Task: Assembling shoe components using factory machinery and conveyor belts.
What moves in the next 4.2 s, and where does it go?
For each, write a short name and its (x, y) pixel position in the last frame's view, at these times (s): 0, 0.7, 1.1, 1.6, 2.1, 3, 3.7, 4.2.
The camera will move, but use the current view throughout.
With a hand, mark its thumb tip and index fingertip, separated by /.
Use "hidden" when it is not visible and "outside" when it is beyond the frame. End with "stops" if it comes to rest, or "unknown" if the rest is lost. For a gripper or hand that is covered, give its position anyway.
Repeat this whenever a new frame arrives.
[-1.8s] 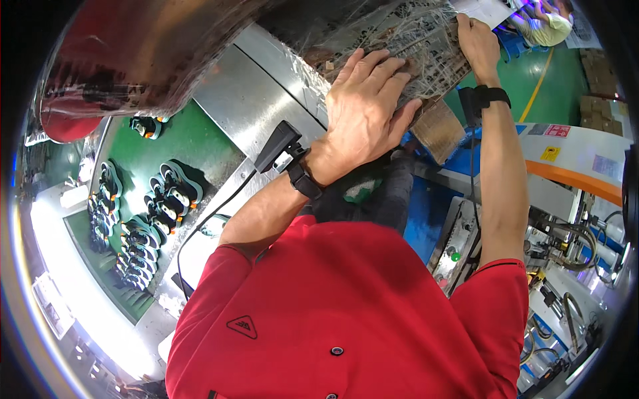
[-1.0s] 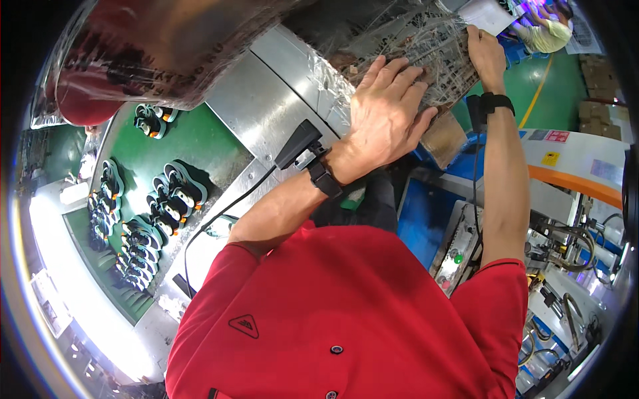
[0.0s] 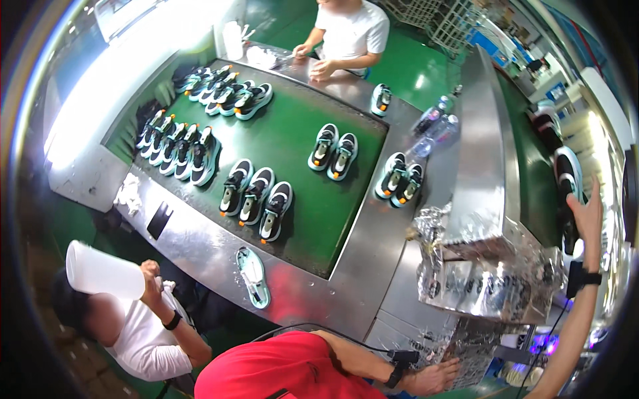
black and turquoise sneaker: (569, 190) (615, 275) outside outside outside outside outside outside
left hand: (440, 393)/(455, 381) (442, 385)/(458, 370) outside outside outside outside outside outside

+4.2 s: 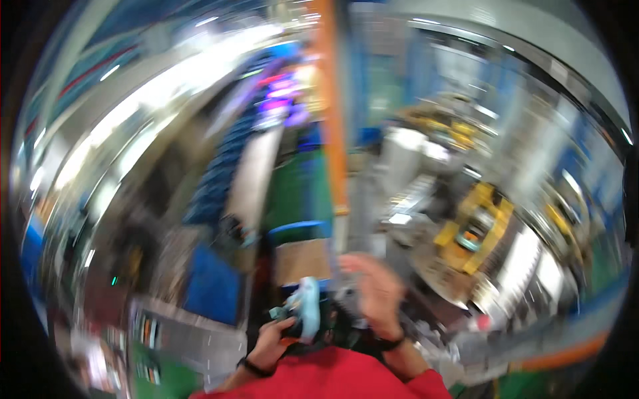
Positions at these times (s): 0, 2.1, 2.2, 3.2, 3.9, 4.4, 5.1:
black and turquoise sneaker: (302, 311) hidden hidden hidden hidden hidden (139, 356)
black and turquoise sneaker: hidden (84, 249) (111, 251) (493, 323) (490, 244) (459, 233) hidden
black and turquoise sneaker: hidden hidden hidden (473, 225) (427, 261) (280, 294) (212, 373)
left hand: (292, 321)/(293, 317) (130, 302)/(141, 286) (131, 296)/(143, 281) (474, 244)/(459, 227) (406, 274)/(410, 269) (277, 314)/(280, 311) (218, 374)/(221, 375)
right hand: (355, 278)/(350, 266) (109, 216)/(88, 185) (113, 222)/(94, 194) (493, 340)/(516, 325) (496, 227)/(505, 231) (452, 233)/(455, 223) (358, 265)/(361, 260)

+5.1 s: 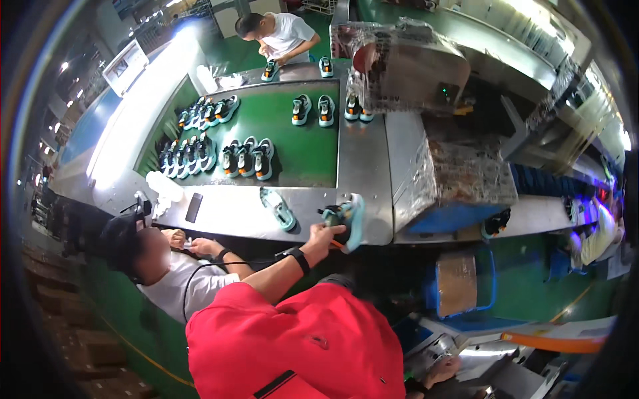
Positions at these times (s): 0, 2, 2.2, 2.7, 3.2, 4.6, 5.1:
black and turquoise sneaker: (344, 221) (305, 161) stops
black and turquoise sneaker: hidden (503, 47) (501, 122) outside outside outside outside
black and turquoise sneaker: hidden hidden hidden outside outside (482, 371) (481, 381)
left hand: (343, 226)/(341, 226) (370, 176)/(372, 172) (437, 177)/(463, 213) (469, 376)/(480, 371) outside (467, 328)/(463, 327) (465, 337)/(461, 337)
right hand: (451, 356)/(455, 357) (563, 35)/(569, 28) (562, 142)/(559, 150) (455, 393)/(465, 397) outside (431, 379)/(437, 381) unknown

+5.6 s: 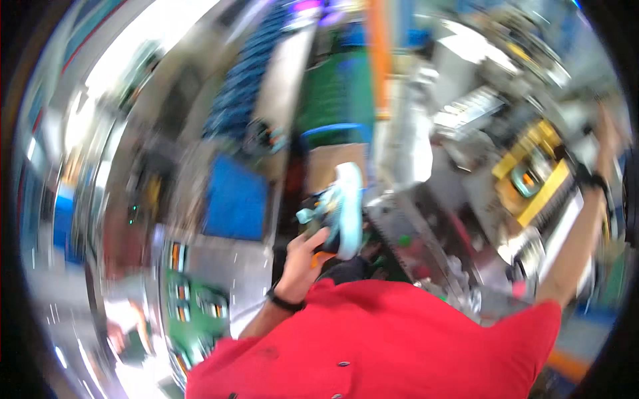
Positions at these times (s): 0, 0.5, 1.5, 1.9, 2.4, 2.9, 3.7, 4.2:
black and turquoise sneaker: (336, 211) (246, 288) (170, 277) (175, 282) stops
black and turquoise sneaker: hidden hidden (114, 110) (92, 147) (153, 185) (454, 209) (558, 272) (518, 181)
black and turquoise sneaker: hidden hidden hidden hidden hidden (537, 192) (520, 169) (436, 174)
left hand: (322, 232)/(327, 226) (258, 288)/(262, 286) (184, 274)/(179, 279) (212, 258)/(215, 255) (154, 217)/(175, 177) (426, 226)/(433, 191) (513, 176)/(509, 173) (374, 209)/(381, 191)
right hand: (589, 102)/(596, 99) (488, 84)/(494, 74) (115, 111)/(110, 95) (94, 149)/(83, 135) (131, 183)/(144, 142) (447, 239)/(470, 222) (557, 287)/(568, 287) (526, 173)/(537, 177)

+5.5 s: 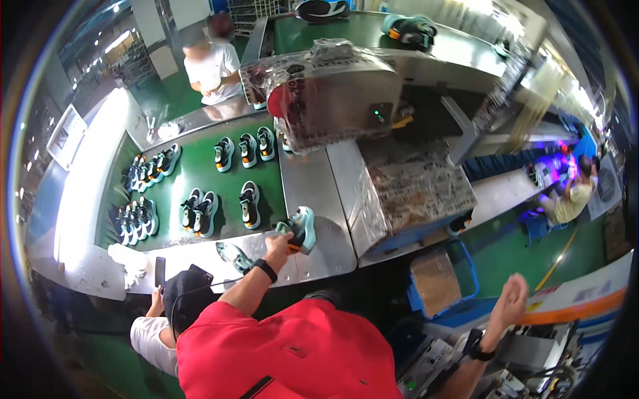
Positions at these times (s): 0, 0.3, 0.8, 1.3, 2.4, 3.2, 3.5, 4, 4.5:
black and turquoise sneaker: hidden hidden hidden hidden outside outside outside (470, 365) (375, 322)
black and turquoise sneaker: (298, 229) (275, 157) (276, 128) hidden hidden hidden hidden hidden (275, 138)
black and turquoise sneaker: (409, 30) (409, 30) (445, 39) (421, 25) outside outside outside outside hidden
left hand: (292, 232)/(291, 235) (274, 167)/(276, 171) (288, 146)/(275, 141) (342, 221)/(347, 216) outside outside outside (433, 352)/(432, 346) (355, 312)/(354, 313)
right hand: (511, 282)/(516, 276) (486, 63)/(491, 58) (448, 18)/(457, 28) (425, 9)/outside outside unknown

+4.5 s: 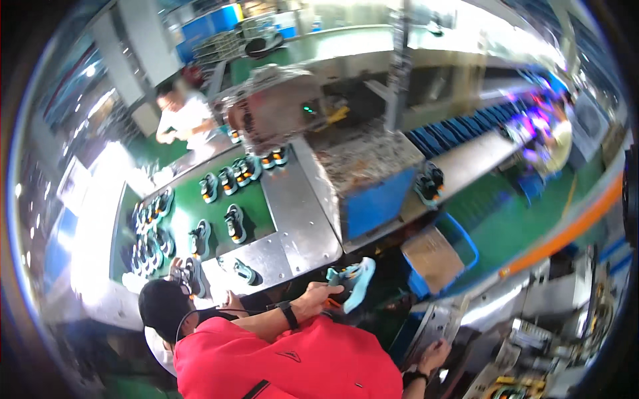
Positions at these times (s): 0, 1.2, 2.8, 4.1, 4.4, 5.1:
black and turquoise sneaker: (351, 283) (238, 207) hidden hidden hidden (235, 238)
black and turquoise sneaker: hidden hidden outside (518, 339) (486, 321) (391, 308)
black and turquoise sneaker: (263, 45) hidden (489, 394) (507, 398) (516, 397) (516, 397)
left hand: (340, 287)/(341, 289) (248, 227)/(237, 228) (470, 384)/(492, 368) (470, 326)/(479, 319) (443, 300)/(449, 293) (372, 304)/(372, 305)

